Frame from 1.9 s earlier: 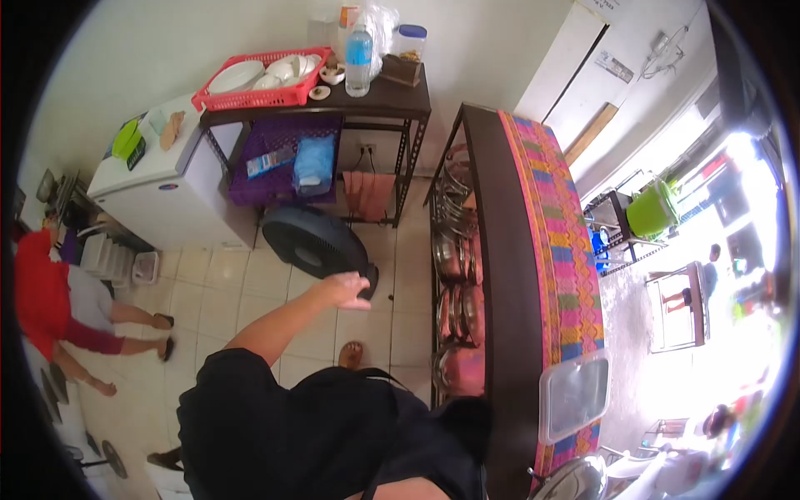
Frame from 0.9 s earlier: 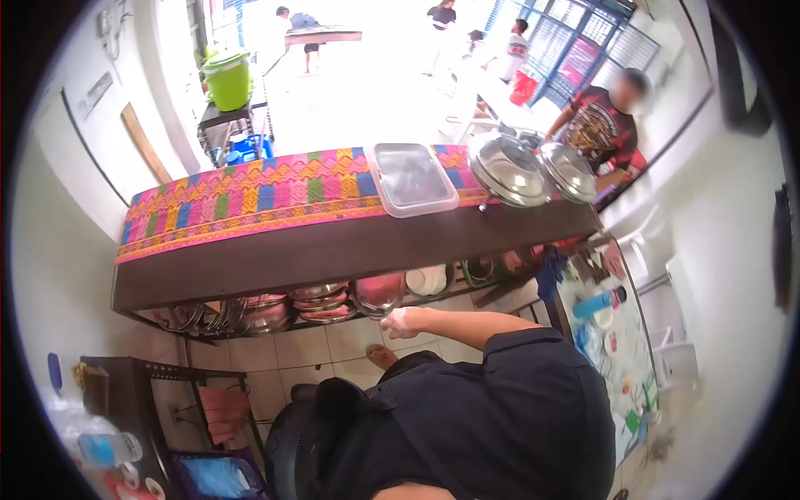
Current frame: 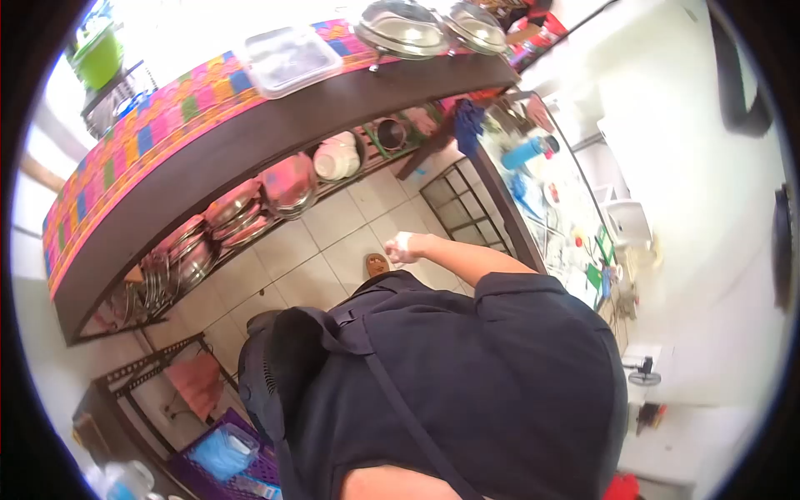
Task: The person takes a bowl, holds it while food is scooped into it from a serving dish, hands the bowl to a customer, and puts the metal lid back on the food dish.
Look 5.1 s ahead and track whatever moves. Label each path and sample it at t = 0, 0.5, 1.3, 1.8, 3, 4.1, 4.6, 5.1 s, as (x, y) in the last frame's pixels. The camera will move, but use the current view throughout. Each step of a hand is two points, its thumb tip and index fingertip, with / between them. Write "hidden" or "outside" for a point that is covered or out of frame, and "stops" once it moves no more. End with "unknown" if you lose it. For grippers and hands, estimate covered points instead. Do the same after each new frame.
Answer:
small white bowl: hidden (129, 383) (393, 103) (394, 75) (345, 100) (389, 83) (395, 76) (386, 74)
metal serving ladle: hidden hidden hidden hidden hidden (434, 132) (508, 63) (505, 4)
left hand: (241, 401)/(233, 395) (137, 375)/(120, 339) (384, 91)/(383, 94) (387, 61)/(385, 68) (350, 97)/(335, 84) (382, 71)/(379, 76) (385, 65)/(384, 71) (375, 68)/(380, 74)
right hand: (393, 264)/(390, 255) (441, 258)/(437, 253) (483, 227)/(478, 226) (454, 182)/(451, 183) (392, 158)/(393, 161) (440, 139)/(437, 140) (524, 88)/(525, 76) (498, 13)/(500, 15)

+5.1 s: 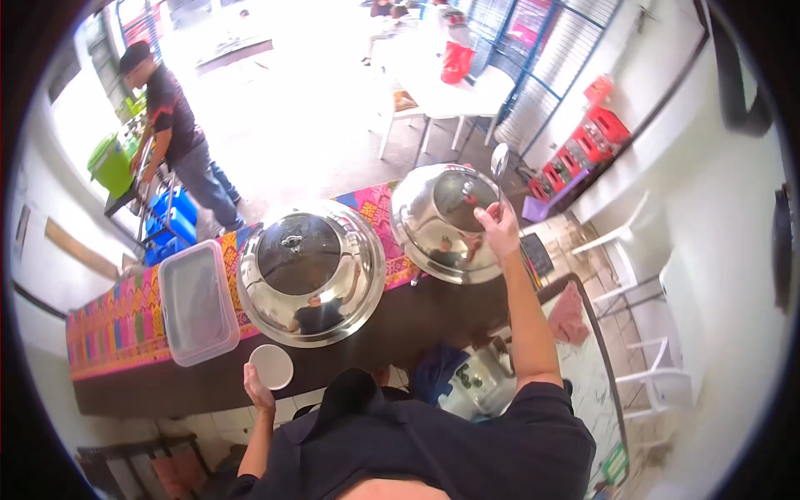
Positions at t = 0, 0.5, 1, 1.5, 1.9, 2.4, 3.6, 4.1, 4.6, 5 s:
small white bowl: (270, 367) (260, 396) (208, 371) (152, 408) (187, 426) hidden (169, 358) (170, 370) (169, 351) (187, 319)
metal serving ladle: (500, 185) (444, 176) (422, 63) (284, 155) (215, 224) (173, 280) (185, 262) (180, 277) (213, 282) (483, 224)
smaller domed metal lid: (450, 221) (448, 220) (410, 119) (239, 167) (157, 274) (204, 301) (207, 298) (203, 305) (210, 299) (210, 299)
left hand: (251, 366)/(262, 368) (241, 402)/(252, 401) (188, 379)/(190, 353) (127, 396)/(129, 347) (167, 427)/(176, 411) unknown
right hand: (480, 215)/(488, 216) (459, 188)/(473, 185) (428, 78)/(445, 85) (214, 119)/(232, 113) (139, 239)/(148, 230) (184, 282)/(191, 273) (200, 273)/(208, 267) (189, 280)/(198, 269) (243, 293)/(240, 284) (486, 234)/(485, 223)

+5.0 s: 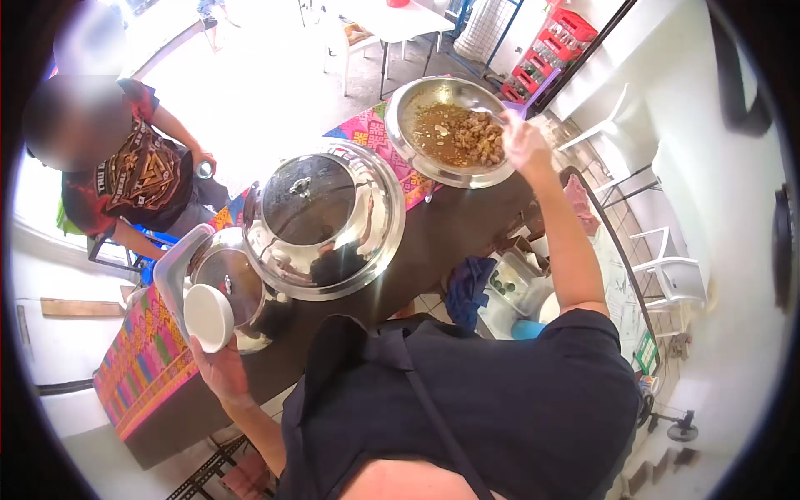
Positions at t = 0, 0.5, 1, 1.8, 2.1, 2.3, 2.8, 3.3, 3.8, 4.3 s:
small white bowl: (209, 317) (252, 279) (272, 268) (309, 240) (307, 242) (313, 240) (327, 224) (352, 193) (373, 136) (380, 104)
metal serving ladle: (496, 119) (483, 131) (464, 130) (457, 122) (473, 124) (484, 145) (438, 147) (445, 128) (433, 140) (462, 121)
left hand: (191, 340)/(199, 317) (222, 302)/(234, 278) (240, 286)/(251, 263) (273, 252)/(284, 231) (275, 254)/(285, 235) (281, 252)/(290, 231) (294, 236)/(304, 218) (320, 197)/(329, 187) (352, 132)/(349, 134) (379, 99)/(350, 105)
right hand: (502, 128)/(497, 118) (497, 140)/(497, 138) (486, 129)/(481, 126) (485, 123)/(473, 119) (495, 129)/(486, 124) (503, 147)/(496, 143) (456, 155)/(453, 152) (461, 131)/(455, 126) (452, 149)/(443, 146) (473, 129)/(466, 123)

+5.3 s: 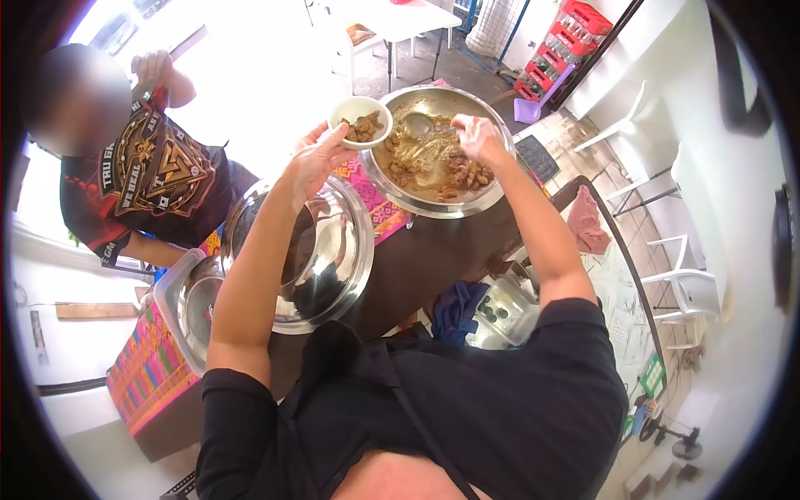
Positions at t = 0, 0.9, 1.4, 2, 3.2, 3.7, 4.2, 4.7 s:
small white bowl: (360, 122) (361, 140) (342, 142) (340, 136) (391, 138) (354, 136) (349, 149) (357, 153)
metal serving ladle: (439, 126) (476, 180) (447, 196) (401, 153) (425, 126) (424, 128) (499, 160) (494, 171)
left hand: (344, 124)/(345, 121) (343, 143)/(347, 137) (323, 147)/(326, 141) (323, 140)/(312, 138) (372, 142)/(381, 134) (332, 143)/(332, 140) (324, 157)/(330, 150) (333, 162)/(340, 152)
right hand: (457, 134)/(451, 130) (499, 176)/(491, 179) (456, 201)/(458, 200) (408, 154)/(405, 155) (478, 133)/(462, 122) (447, 130)/(443, 125) (516, 149)/(524, 155) (507, 172)/(508, 168)

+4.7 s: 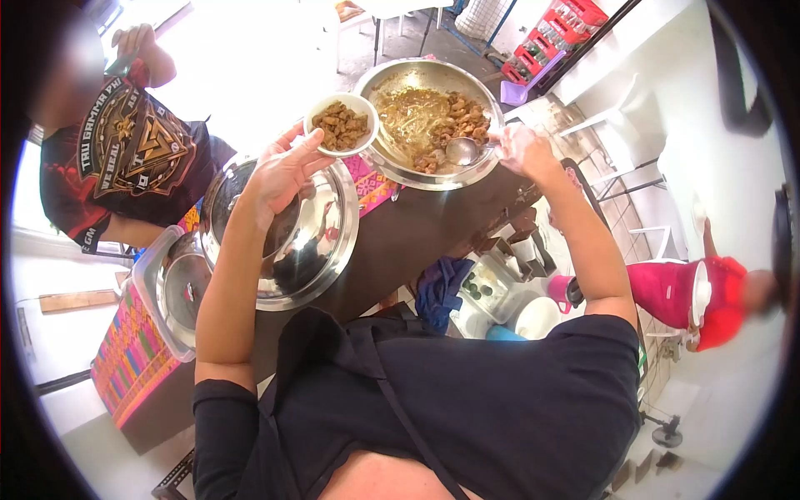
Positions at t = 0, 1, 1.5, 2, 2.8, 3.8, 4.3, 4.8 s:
small white bowl: (341, 124) (344, 120) (353, 118) (376, 110) (352, 110) (318, 116) (331, 114) (332, 101)
metal serving ladle: (481, 147) (411, 118) (431, 151) (418, 96) (435, 155) (396, 139) (383, 83) (387, 67)
left hand: (316, 133)/(324, 123) (321, 126)/(323, 122) (337, 121)/(338, 117) (357, 113)/(363, 108) (333, 114)/(336, 110) (303, 122)/(308, 116) (314, 120)/(318, 111) (309, 108)/(321, 101)
right hand: (494, 148)/(495, 145) (435, 120)/(426, 115) (457, 152)/(447, 150) (465, 99)/(452, 91) (453, 153)/(451, 153) (415, 146)/(412, 143) (418, 93)/(413, 84) (429, 88)/(424, 77)

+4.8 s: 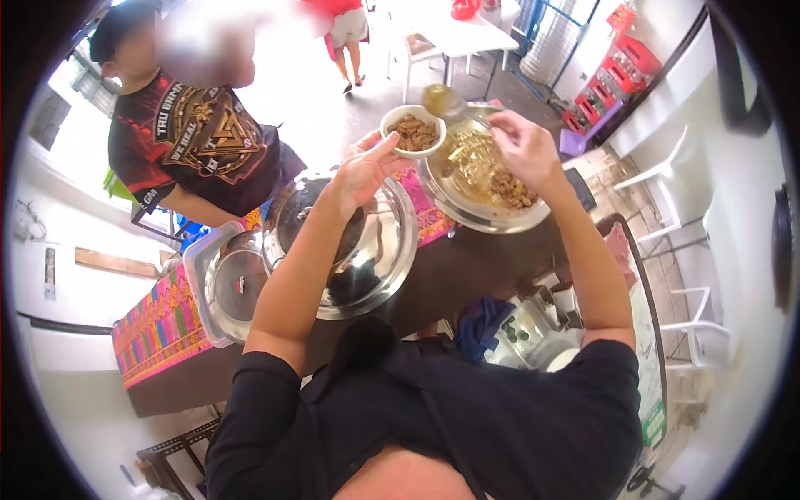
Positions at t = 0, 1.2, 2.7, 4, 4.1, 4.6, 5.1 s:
small white bowl: (414, 131) (252, 106) hidden hidden hidden hidden hidden
metal serving ladle: (466, 107) (507, 162) (544, 153) (502, 169) (514, 167) (533, 189) (523, 167)
left hand: (393, 133)/(403, 129) (253, 99)/(263, 93) (241, 314)/(240, 294) (240, 314)/(238, 296) (240, 315)/(238, 298) (241, 313)/(240, 295) (239, 320)/(238, 302)
right hand: (501, 131)/(497, 120) (530, 184)/(528, 173) (550, 158)/(553, 163) (522, 165)/(523, 167) (534, 170)/(532, 172) (557, 185)/(559, 191) (543, 178)/(540, 174)

